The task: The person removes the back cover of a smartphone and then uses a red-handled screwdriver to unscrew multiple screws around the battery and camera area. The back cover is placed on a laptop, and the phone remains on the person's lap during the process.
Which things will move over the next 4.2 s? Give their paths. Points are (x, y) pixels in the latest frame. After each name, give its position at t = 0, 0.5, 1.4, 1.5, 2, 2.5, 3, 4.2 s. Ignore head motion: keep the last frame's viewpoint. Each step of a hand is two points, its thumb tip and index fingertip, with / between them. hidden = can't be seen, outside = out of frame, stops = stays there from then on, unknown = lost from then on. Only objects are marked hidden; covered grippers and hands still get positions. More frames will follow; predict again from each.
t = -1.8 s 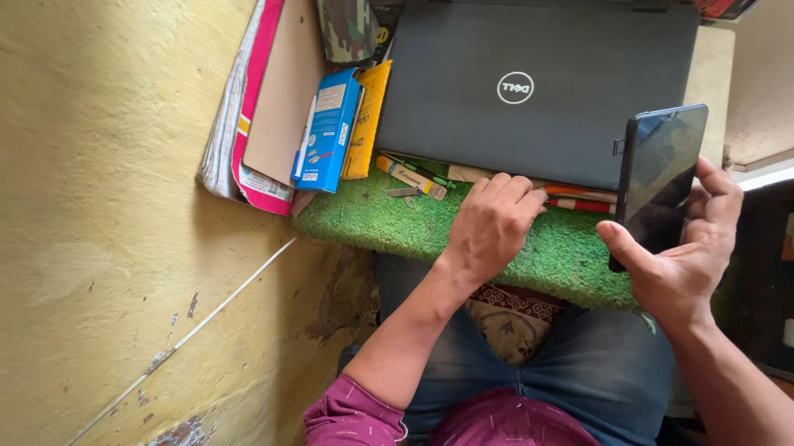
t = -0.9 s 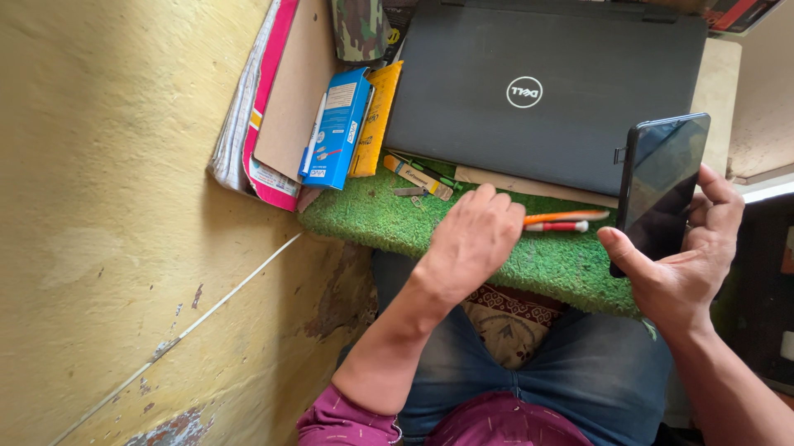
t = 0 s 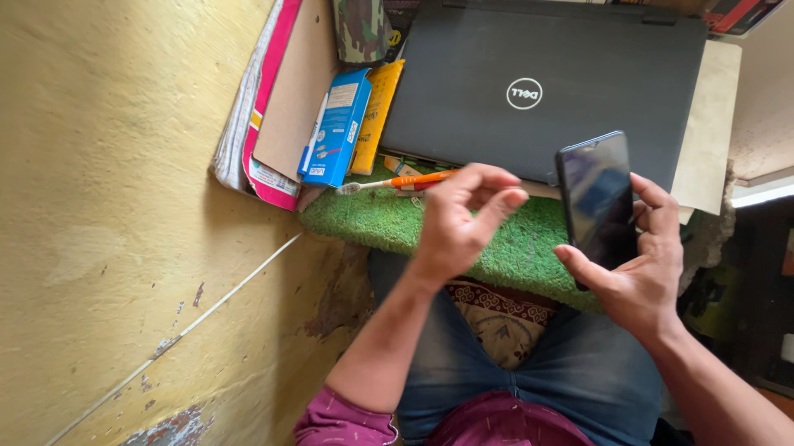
black smartphone: (599, 207) (597, 211) (636, 213) (638, 212) (607, 234) (601, 229) (599, 230) (629, 203)
SIM card tray: (552, 178) (545, 190) (532, 145) stops
left hand: (518, 197)/(515, 186) (534, 182)/(534, 193) (521, 146)/(514, 147) (520, 146)/(513, 145) (577, 197)/(585, 161) (564, 195)/(577, 170) (568, 196)/(580, 166) (589, 284)/(606, 189)
right hand: (558, 249)/(626, 182) (561, 253)/(640, 191) (590, 248)/(680, 191) (590, 247)/(680, 190) (581, 276)/(619, 191) (568, 283)/(617, 193) (564, 284)/(617, 196) (631, 219)/(646, 181)

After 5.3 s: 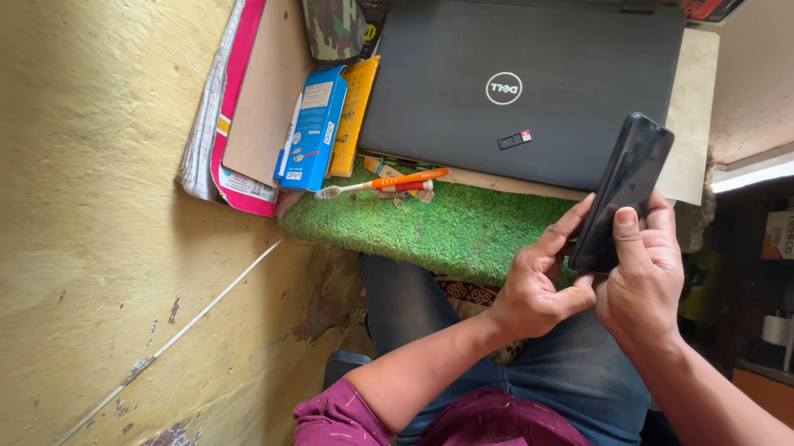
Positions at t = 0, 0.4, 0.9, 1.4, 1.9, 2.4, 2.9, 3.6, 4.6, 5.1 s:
black smartphone: (623, 192) (553, 199) (520, 169) (526, 174) (519, 173) (518, 175) (517, 177) (540, 202) (555, 226) (558, 232)
left hand: (594, 286)/(591, 199) (565, 230)/(493, 143) (543, 172)/(462, 130) (553, 180)/(467, 131) (554, 193)/(463, 118) (555, 206)/(471, 112) (552, 208)/(472, 113) (560, 238)/(507, 121) (564, 271)/(537, 137) (564, 282)/(550, 145)
right hand: (631, 210)/(632, 186) (576, 233)/(597, 166) (552, 245)/(571, 163) (579, 230)/(580, 180) (579, 232)/(573, 200) (565, 243)/(559, 210) (564, 245)/(554, 208) (567, 234)/(551, 202) (581, 224)/(572, 181) (591, 216)/(590, 158)

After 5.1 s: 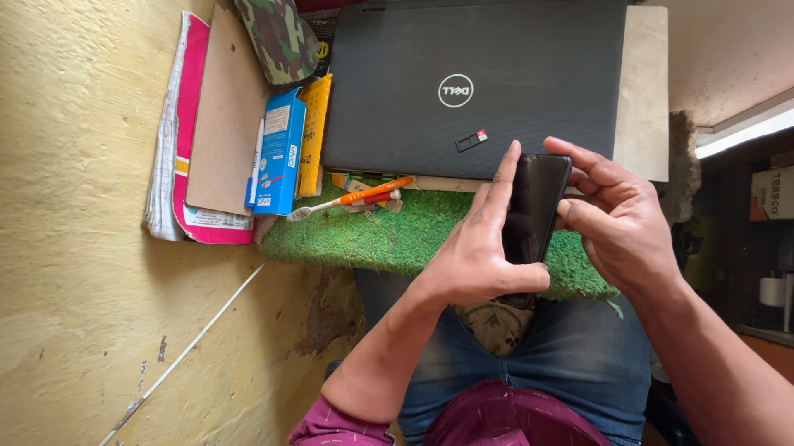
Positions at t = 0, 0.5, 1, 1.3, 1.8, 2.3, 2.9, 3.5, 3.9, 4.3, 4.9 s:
black smartphone: (530, 225) (531, 222) (530, 211) (531, 208) (522, 191) (529, 191) (523, 165) (518, 177) (530, 142) (525, 124) (515, 130)
left hand: (539, 274)/(511, 141) (537, 282)/(520, 137) (526, 268)/(523, 127) (518, 269)/(535, 121) (509, 245)/(519, 101) (494, 248)/(551, 93) (477, 212)/(543, 124) (466, 190)/(557, 115) (482, 185)/(524, 105) (522, 161)/(506, 90) (510, 159)/(492, 105)
right hand: (559, 205)/(552, 148) (581, 173)/(562, 155) (585, 153)/(569, 142) (582, 150)/(570, 143) (579, 139)/(559, 126) (576, 130)/(552, 121) (584, 121)/(572, 117) (573, 152)/(553, 127) (613, 99)/(571, 96) (565, 110)/(550, 82) (552, 110)/(548, 58)

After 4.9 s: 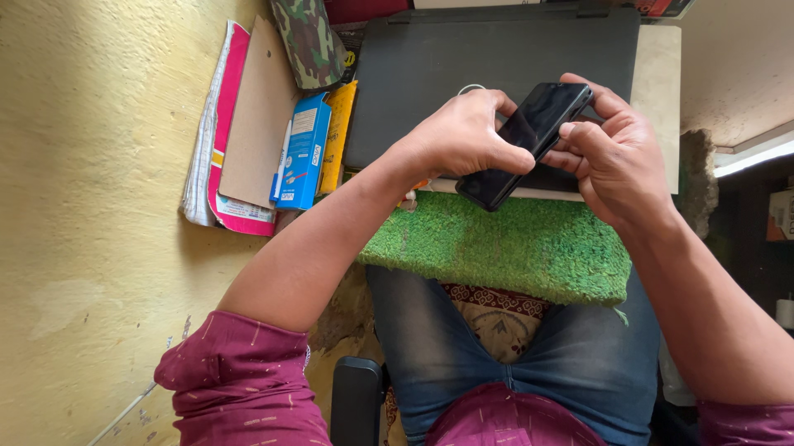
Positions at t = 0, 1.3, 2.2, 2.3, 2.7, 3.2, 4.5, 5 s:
black smartphone: (527, 139) (524, 114) (510, 115) (513, 113) (516, 178) (519, 196) (510, 201) (530, 200)
left hand: (521, 165)/(507, 115) (554, 133)/(502, 112) (539, 125)/(483, 98) (522, 121)/(479, 86) (492, 239)/(500, 175) (501, 262)/(503, 192) (507, 247)/(485, 192) (511, 250)/(489, 199)
right hand: (564, 121)/(562, 72) (507, 163)/(542, 78) (507, 179)/(536, 75) (524, 181)/(541, 77) (539, 245)/(550, 148) (548, 262)/(524, 228) (551, 255)/(534, 234) (595, 222)/(583, 217)

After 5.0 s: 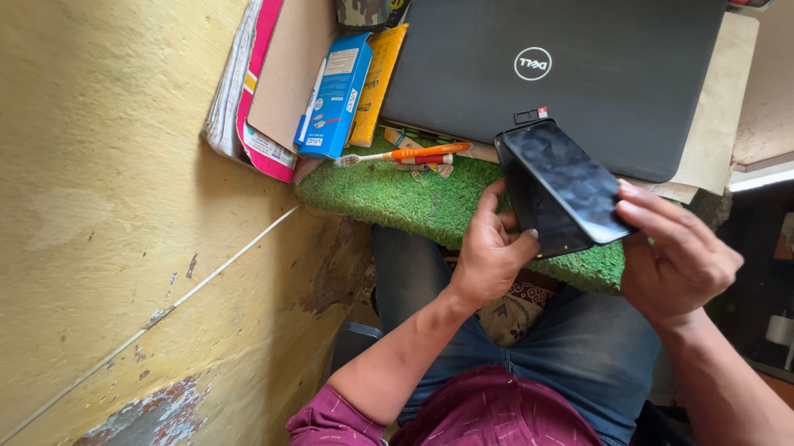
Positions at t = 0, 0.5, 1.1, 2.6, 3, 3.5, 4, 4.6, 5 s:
black smartphone: (571, 182) (629, 154) (647, 151) (685, 127) (678, 129) (675, 129) (678, 129) (617, 190) (574, 218)
black phone back cover: (533, 204) (541, 191) (541, 191) (464, 82) (473, 90) (459, 76) stops
left hand: (535, 233)/(518, 178) (533, 237)/(516, 181) (537, 240)/(517, 180) (456, 121)/(416, 70) (461, 146)/(434, 91) (511, 175)/(488, 84) (501, 146)/(469, 73) (487, 128)/(479, 125) (415, 140)/(411, 138)
right hand: (636, 214)/(626, 206) (681, 196)/(700, 189) (700, 195)/(715, 194) (721, 182)/(728, 182) (712, 175)/(719, 176) (713, 179)/(726, 182) (711, 175)/(714, 174) (669, 215)/(667, 210) (618, 242)/(645, 200)

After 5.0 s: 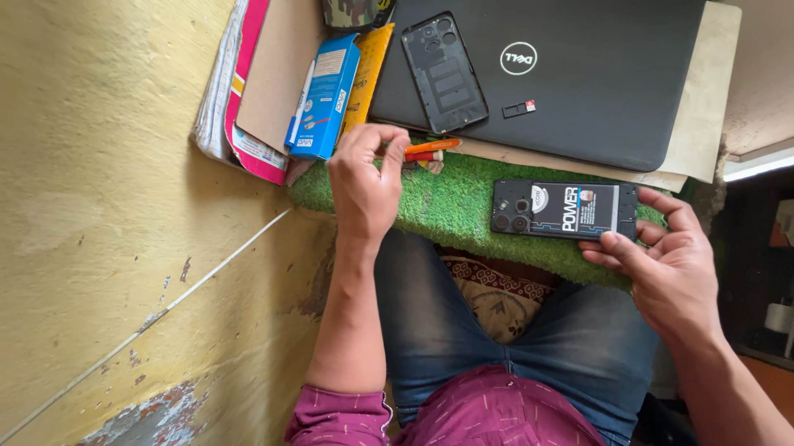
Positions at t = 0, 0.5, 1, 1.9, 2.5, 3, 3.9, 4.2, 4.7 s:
black smartphone: (564, 209) (543, 205) stops
red-handled screwdriver: (418, 157) (421, 155) (428, 153) (552, 163) (694, 165) (710, 189) (688, 200) (689, 196) (678, 192)
left hand: (405, 138)/(401, 136) (419, 158)/(415, 147) (426, 154)/(421, 144) (546, 181)/(544, 167) (551, 212)/(552, 170) (499, 246)/(501, 176) (523, 201)/(506, 185) (521, 189)/(508, 186) (521, 186)/(510, 177)
right hand: (611, 233)/(636, 191) (570, 242)/(618, 181) (572, 247)/(630, 184) (562, 203)/(578, 139) (661, 187)/(747, 132) (678, 202)/(772, 168) (655, 210)/(737, 183) (658, 203)/(737, 180) (648, 197)/(725, 178)

